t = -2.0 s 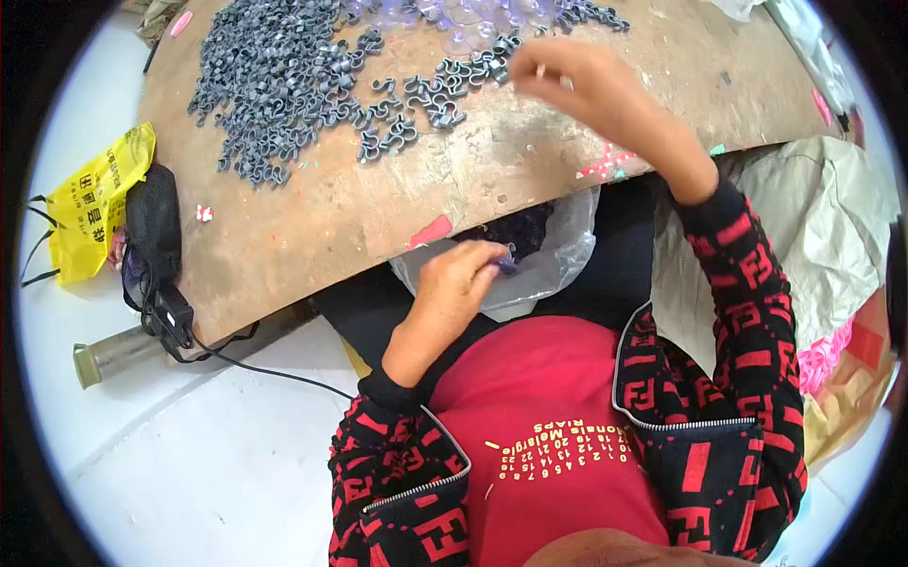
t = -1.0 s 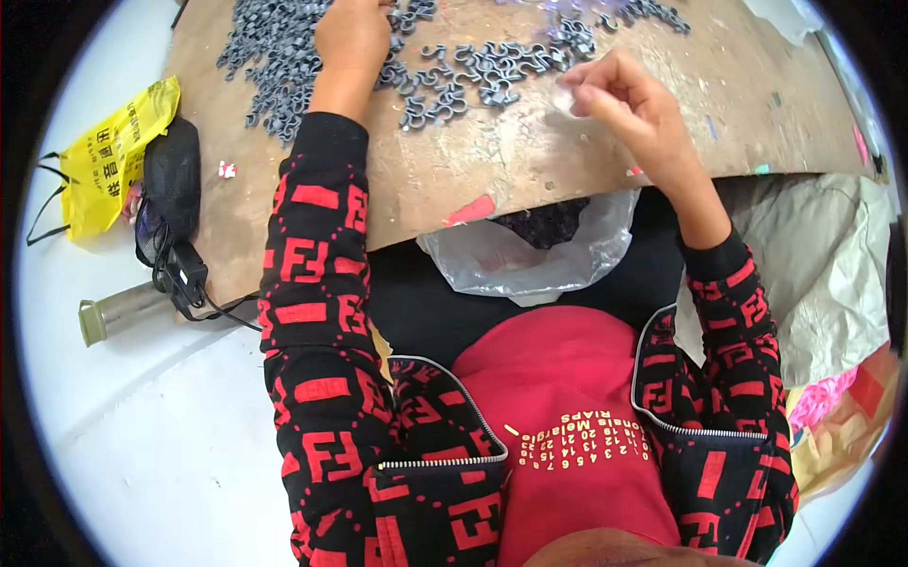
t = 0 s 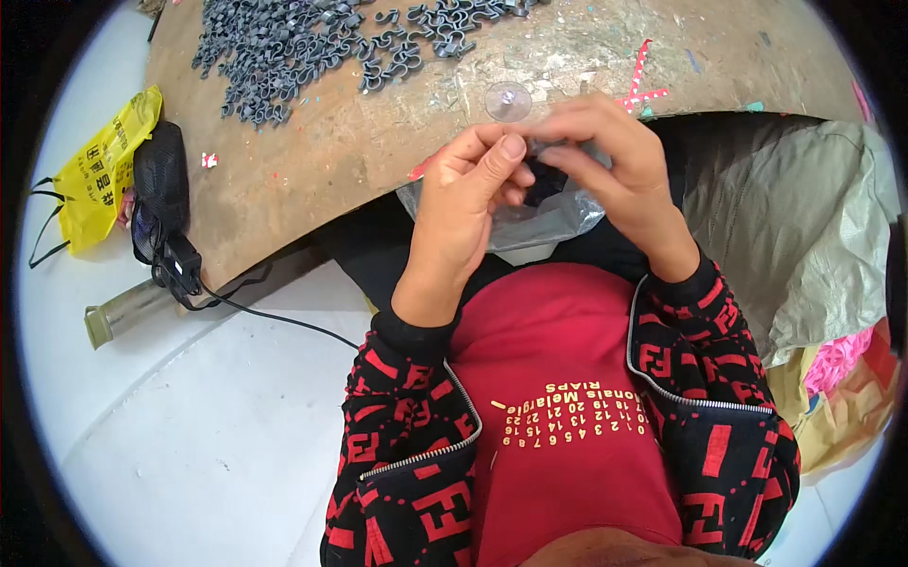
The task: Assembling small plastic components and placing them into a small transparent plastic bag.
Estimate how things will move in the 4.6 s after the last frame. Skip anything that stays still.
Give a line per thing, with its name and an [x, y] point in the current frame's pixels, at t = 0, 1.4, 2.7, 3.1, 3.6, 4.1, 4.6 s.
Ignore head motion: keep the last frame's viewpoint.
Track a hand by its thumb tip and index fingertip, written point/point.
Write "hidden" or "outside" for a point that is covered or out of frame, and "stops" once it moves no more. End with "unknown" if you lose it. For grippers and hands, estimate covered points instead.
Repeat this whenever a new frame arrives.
translucent purple suction cup: [508, 101] [508, 127] [526, 153] [533, 153] [534, 174] [546, 173] [542, 159]
gray plastic clip: [533, 145] [554, 127] [568, 129] [568, 148] [558, 163] [569, 151] [570, 152]
left hand: [513, 141]/[521, 133] [514, 141]/[508, 102] [517, 150]/[528, 142] [530, 153]/[532, 137] [534, 171]/[534, 154] [536, 171]/[549, 167] [541, 162]/[558, 163]
right hand: [553, 156]/[543, 124] [561, 145]/[558, 115] [578, 128]/[574, 113] [567, 166]/[568, 140] [563, 174]/[559, 149] [590, 148]/[588, 148] [591, 150]/[588, 150]

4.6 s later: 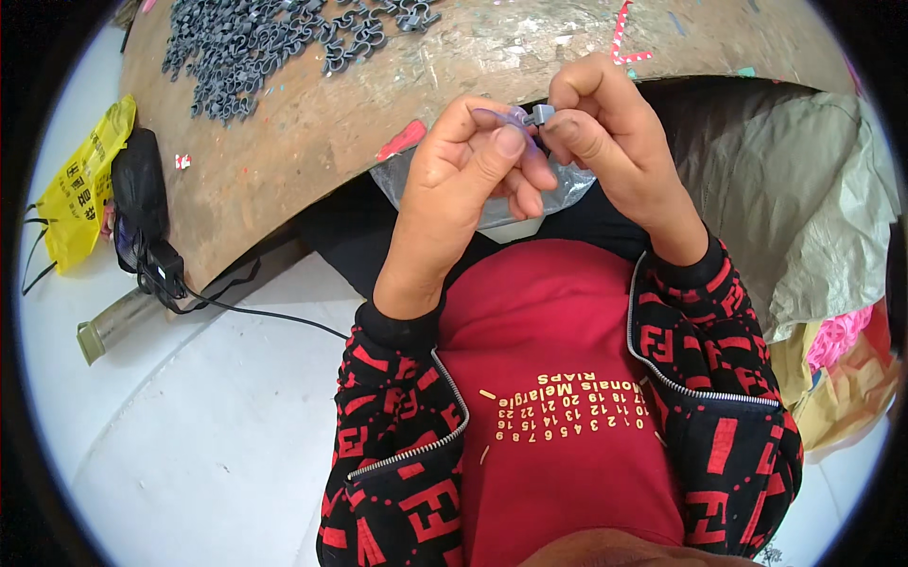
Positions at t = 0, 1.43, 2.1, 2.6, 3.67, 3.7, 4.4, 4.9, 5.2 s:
translucent purple suction cup: [511, 125] [503, 136] [501, 139] [513, 161] [497, 161] [497, 159] [493, 161] [490, 171] [497, 199]
gray plastic clip: [541, 115] [540, 115] [535, 123] [534, 156] [509, 149] [512, 149] [495, 149] [500, 162] [500, 163]
left hand: [509, 128]/[529, 128] [498, 135]/[516, 133] [495, 137]/[509, 129] [504, 154]/[513, 154] [492, 169]/[489, 162] [497, 171]/[493, 167] [485, 170]/[481, 157] [487, 170]/[487, 172] [493, 201]/[490, 204]
right hand: [564, 111]/[561, 112] [560, 113]/[551, 126] [547, 126]/[553, 130] [539, 162]/[548, 139] [530, 128]/[514, 129] [528, 132]/[515, 129] [513, 132]/[505, 143] [501, 162]/[513, 162] [504, 196]/[514, 176]

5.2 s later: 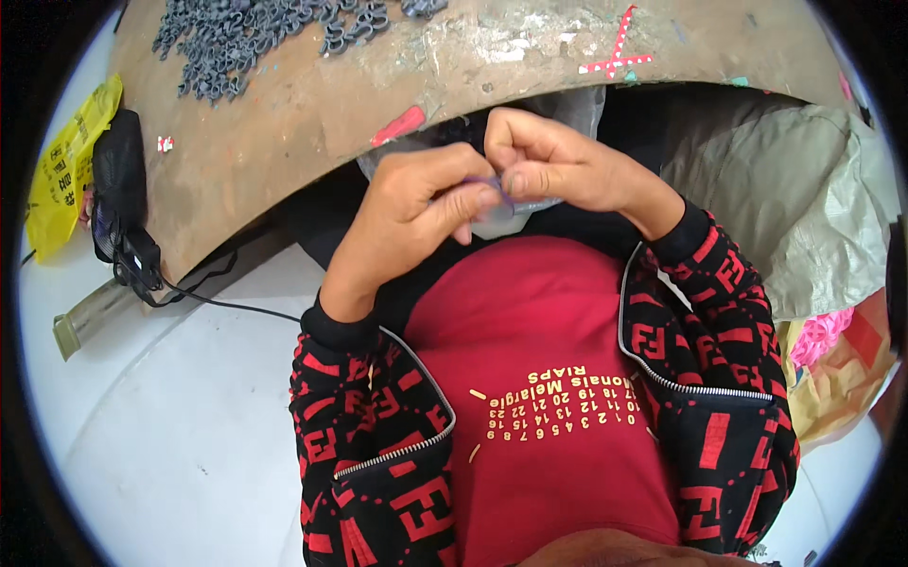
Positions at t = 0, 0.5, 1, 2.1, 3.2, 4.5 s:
translucent purple suction cup: hidden hidden hidden [439, 142] [469, 119] [479, 127]
gray plastic clip: hidden hidden hidden outside [511, 111] [521, 110]
left hand: [492, 193]/[488, 197] [482, 174]/[481, 174] [484, 194]/[488, 162] [431, 148]/[431, 121] [461, 121]/[483, 95] [467, 123]/[483, 124]
right hand: [506, 188]/[514, 170] [519, 149]/[513, 122] outside outside [527, 125]/[522, 96] [535, 120]/[522, 86]

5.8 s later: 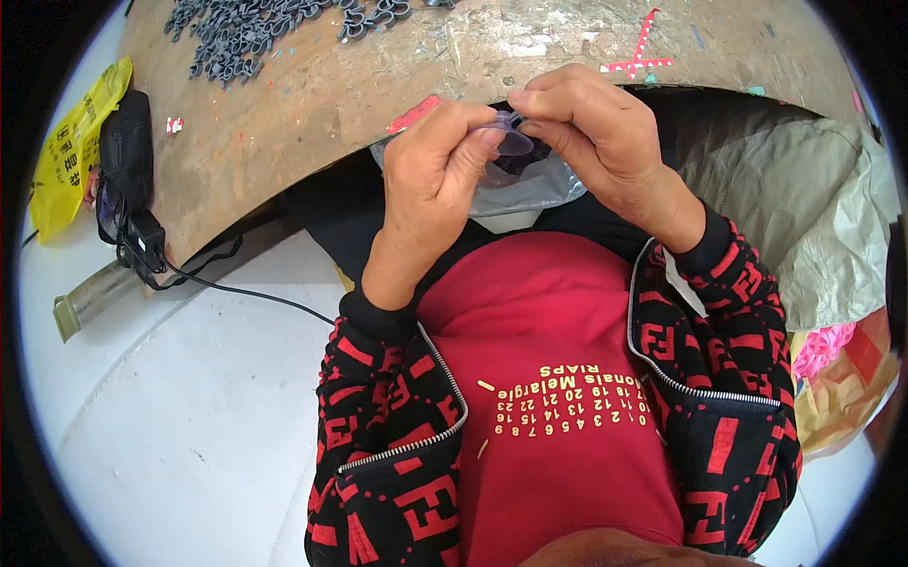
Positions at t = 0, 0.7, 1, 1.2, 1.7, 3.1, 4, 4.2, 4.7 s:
translucent purple suction cup: [509, 137] [485, 143] [493, 135] [510, 136] [518, 169] hidden hidden hidden hidden
gray plastic clip: [516, 118] [512, 133] [524, 118] [524, 119] [534, 148] hidden hidden hidden hidden
translucent purple suction cup: hidden hidden hidden hidden hidden hidden [458, 101] [440, 121] [459, 96]
gray plastic clip: hidden hidden hidden hidden hidden hidden hidden outside [531, 19]
gray plastic clip: hidden hidden hidden hidden hidden hidden outside outside [505, 18]
left hand: [493, 129]/[490, 124] [479, 130]/[488, 149] [496, 130]/[504, 143] [489, 124]/[486, 117] [506, 168]/[508, 154] [476, 175]/[480, 152] [454, 109]/[444, 116] [442, 136]/[429, 136] [449, 103]/[452, 108]
right hand: [536, 122]/[525, 101] [528, 150]/[504, 119] [527, 126]/[517, 103] [522, 136]/[514, 117] [544, 163]/[538, 137] outside outside [503, 4]/outside [541, 30]/outside

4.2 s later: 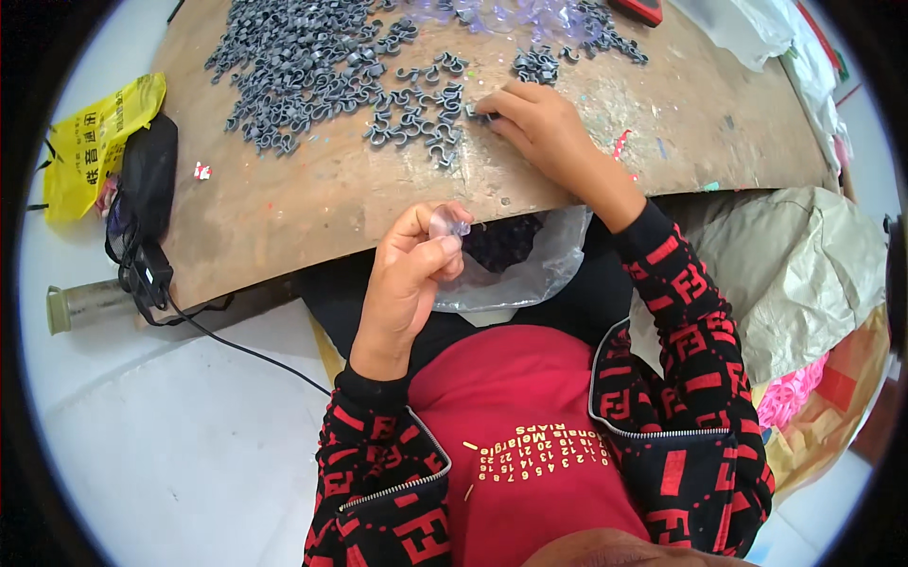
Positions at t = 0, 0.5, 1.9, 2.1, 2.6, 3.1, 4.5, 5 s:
translucent purple suction cup: [448, 227] [463, 208] [482, 223] [496, 232] [522, 250] [511, 248] [508, 249] [499, 253]
gray plastic clip: [488, 118] [520, 140] [521, 204] [516, 225] [542, 222] [546, 221] [527, 237] [515, 250]
gray plastic clip: [475, 113] [503, 141] [496, 140] stops
left hand: [449, 240]/[438, 238] [457, 214]/[457, 216] [484, 228]/[486, 198] [496, 234]/[491, 210] [519, 258]/[516, 250] [509, 248]/[515, 241] [502, 246]/[519, 249] [501, 250]/[502, 253]
right hand: [499, 124]/[484, 105] [527, 149]/[504, 121] [535, 219]/[519, 183] [529, 241]/[521, 209] [542, 245]/[535, 210] [561, 219]/[544, 192] [538, 250]/[532, 226] [529, 247]/[521, 236]

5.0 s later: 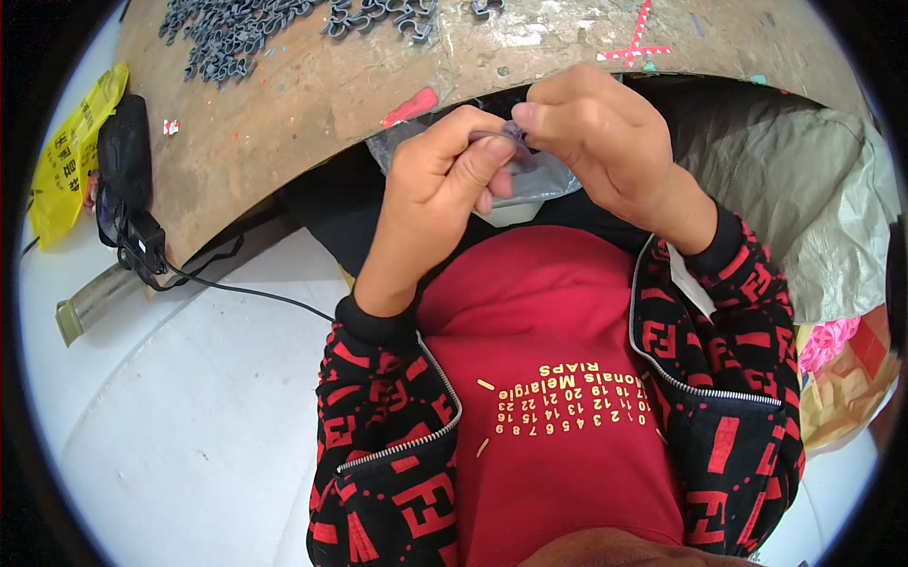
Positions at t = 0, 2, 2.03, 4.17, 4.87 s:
translucent purple suction cup: [501, 139] [495, 170] [492, 158] [502, 171] [507, 152]
gray plastic clip: [521, 133] [516, 159] [515, 149] [508, 155] [522, 128]
left hand: [502, 135]/[506, 139] [492, 159]/[504, 192] [493, 153]/[502, 181] [494, 169]/[490, 159] [502, 151]/[502, 135]
right hand: [541, 129]/[526, 113] [539, 188]/[537, 142] [536, 184]/[534, 142] [511, 38]/[498, 20] [529, 149]/[508, 112]

